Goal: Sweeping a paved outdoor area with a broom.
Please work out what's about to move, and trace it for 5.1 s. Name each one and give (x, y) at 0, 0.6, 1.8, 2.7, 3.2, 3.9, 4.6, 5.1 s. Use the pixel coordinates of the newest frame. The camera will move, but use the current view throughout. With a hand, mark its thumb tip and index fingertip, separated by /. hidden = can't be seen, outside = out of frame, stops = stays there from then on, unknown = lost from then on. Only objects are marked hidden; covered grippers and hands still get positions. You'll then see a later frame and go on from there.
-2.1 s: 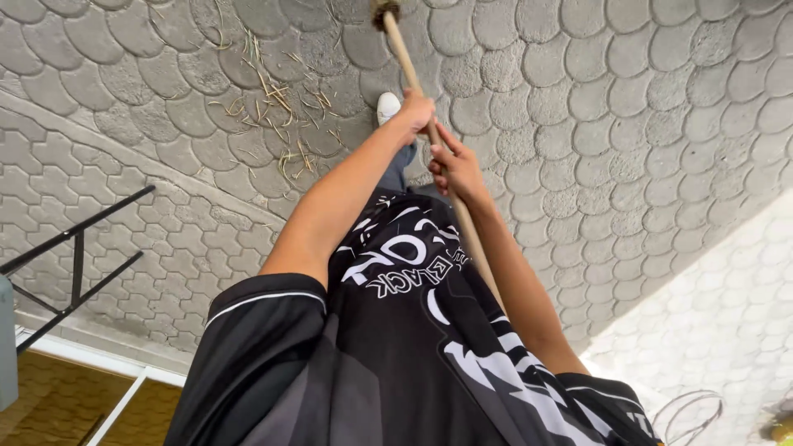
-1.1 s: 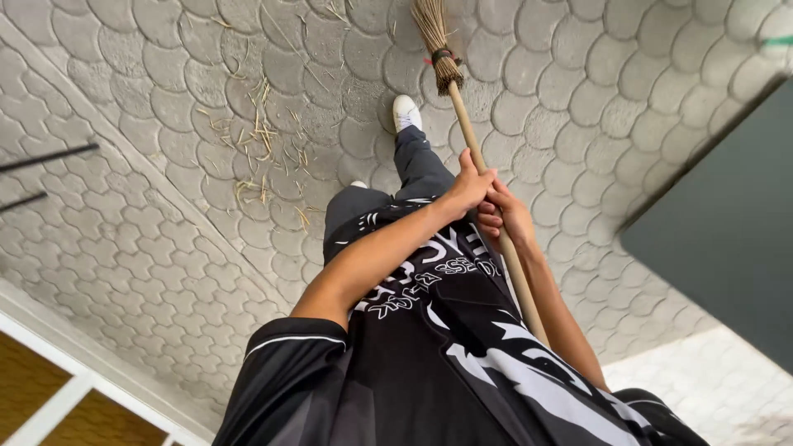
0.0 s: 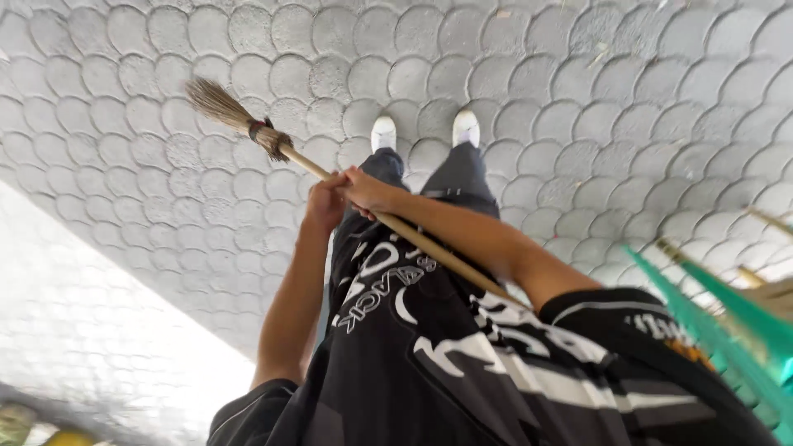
stick broom with wooden handle: (325, 176) (592, 152) (472, 114) (493, 33) (320, 46) outside outside outside
left hand: (344, 169)/(339, 168) (567, 163)/(563, 162) (473, 108)/(477, 116) (404, 69)/(412, 79) (330, 48)/(344, 57) outside outside outside
right hand: (343, 187)/(343, 178) (596, 174)/(589, 175) (496, 163)/(498, 164) (495, 58)/(501, 48) (325, 42)/(317, 32) outside outside outside

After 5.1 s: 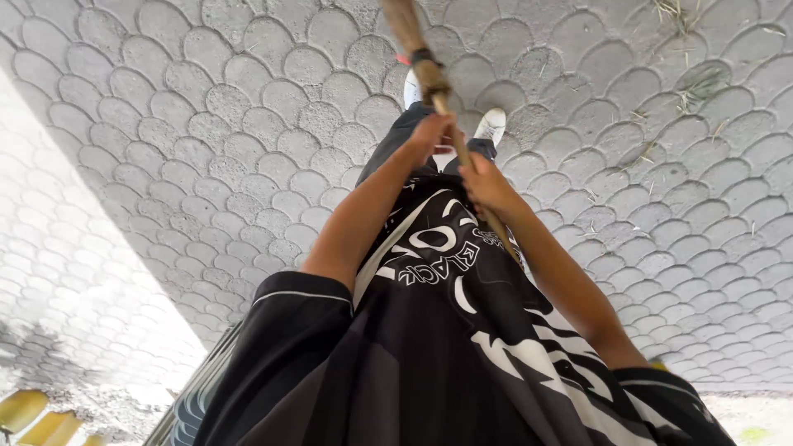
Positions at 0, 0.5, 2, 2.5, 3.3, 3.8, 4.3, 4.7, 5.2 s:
stick broom with wooden handle: (451, 130) (483, 110) outside outside outside outside outside outside outside
left hand: (453, 116)/(452, 121) (433, 100)/(433, 105) outside outside outside outside outside outside outside
right hand: (462, 168)/(458, 164) (482, 122)/(480, 125) outside outside outside outside outside outside outside

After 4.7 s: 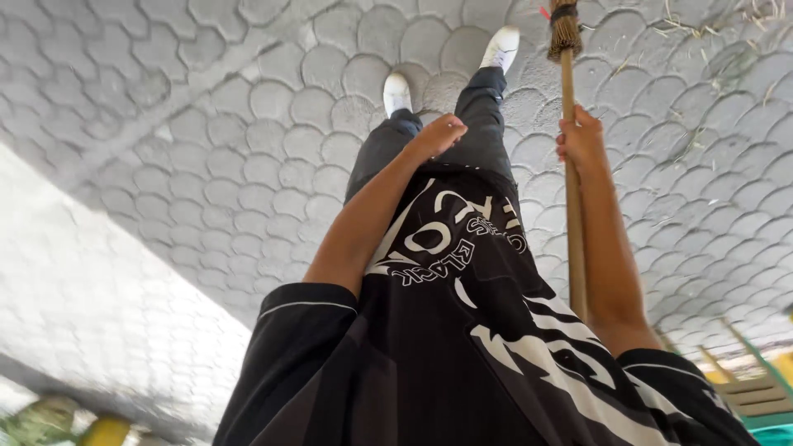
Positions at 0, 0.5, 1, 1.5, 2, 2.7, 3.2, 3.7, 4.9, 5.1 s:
stick broom with wooden handle: (569, 111) (522, 24) (754, 13) outside outside outside outside outside outside outside
left hand: (467, 128)/(465, 128) (522, 20)/(512, 31) outside outside outside outside outside outside outside outside
right hand: (565, 120)/(573, 102) (540, 40)/(532, 37) (741, 25)/(746, 9) outside outside outside outside outside outside outside

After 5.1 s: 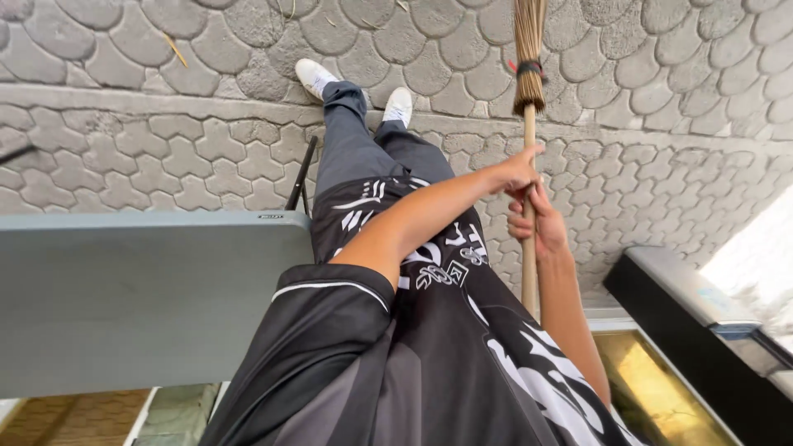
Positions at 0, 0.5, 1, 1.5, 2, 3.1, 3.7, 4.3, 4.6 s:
stick broom with wooden handle: (529, 155) (377, 100) (527, 123) outside (513, 13) outside outside outside outside
left hand: (546, 181)/(545, 144) (383, 105)/(375, 80) (509, 145)/(527, 138) (338, 22)/(344, 15) (504, 69)/(515, 64) outside outside outside outside
right hand: (530, 186)/(526, 172) (398, 122)/(387, 105) (529, 152)/(524, 142) (346, 33)/(349, 19) (509, 51)/(508, 38) outside outside outside outside

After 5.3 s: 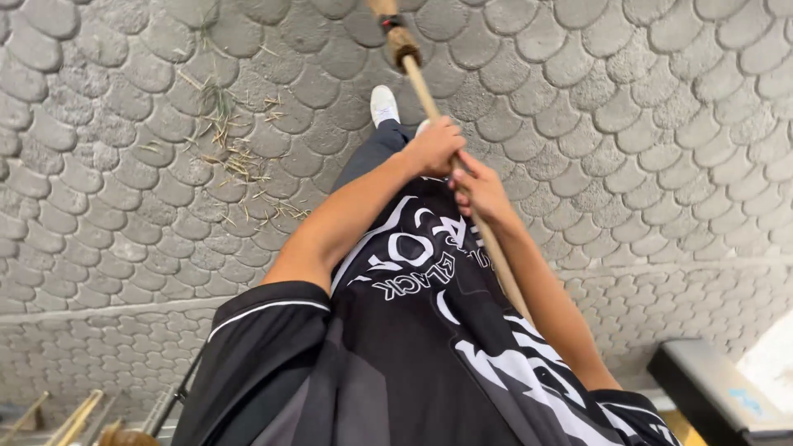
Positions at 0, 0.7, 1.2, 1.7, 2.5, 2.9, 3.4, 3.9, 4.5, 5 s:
stick broom with wooden handle: (434, 118) (416, 72) (616, 18) outside outside outside outside outside outside outside
left hand: (452, 166)/(453, 150) (446, 115)/(445, 102) (602, 90)/(615, 78) (429, 14)/outside outside outside outside outside outside outside
right hand: (459, 170)/(463, 147) (447, 114)/(443, 98) (628, 61)/(636, 37) outside outside outside outside outside outside outside

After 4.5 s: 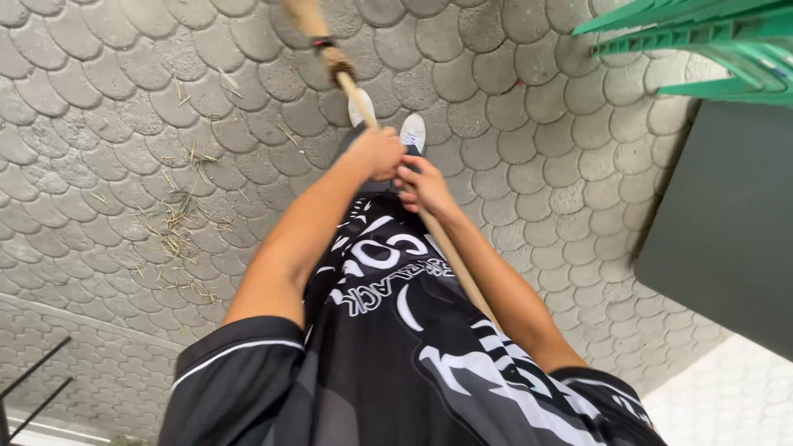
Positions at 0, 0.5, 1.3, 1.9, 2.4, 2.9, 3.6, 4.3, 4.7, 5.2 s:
stick broom with wooden handle: (372, 126) (390, 86) outside outside outside outside outside outside outside outside
left hand: (392, 170)/(395, 159) (418, 126)/(423, 126) (411, 16)/(404, 22) outside outside outside outside outside outside outside
right hand: (404, 169)/(405, 158) (400, 125)/(410, 119) outside outside outside outside outside outside outside outside

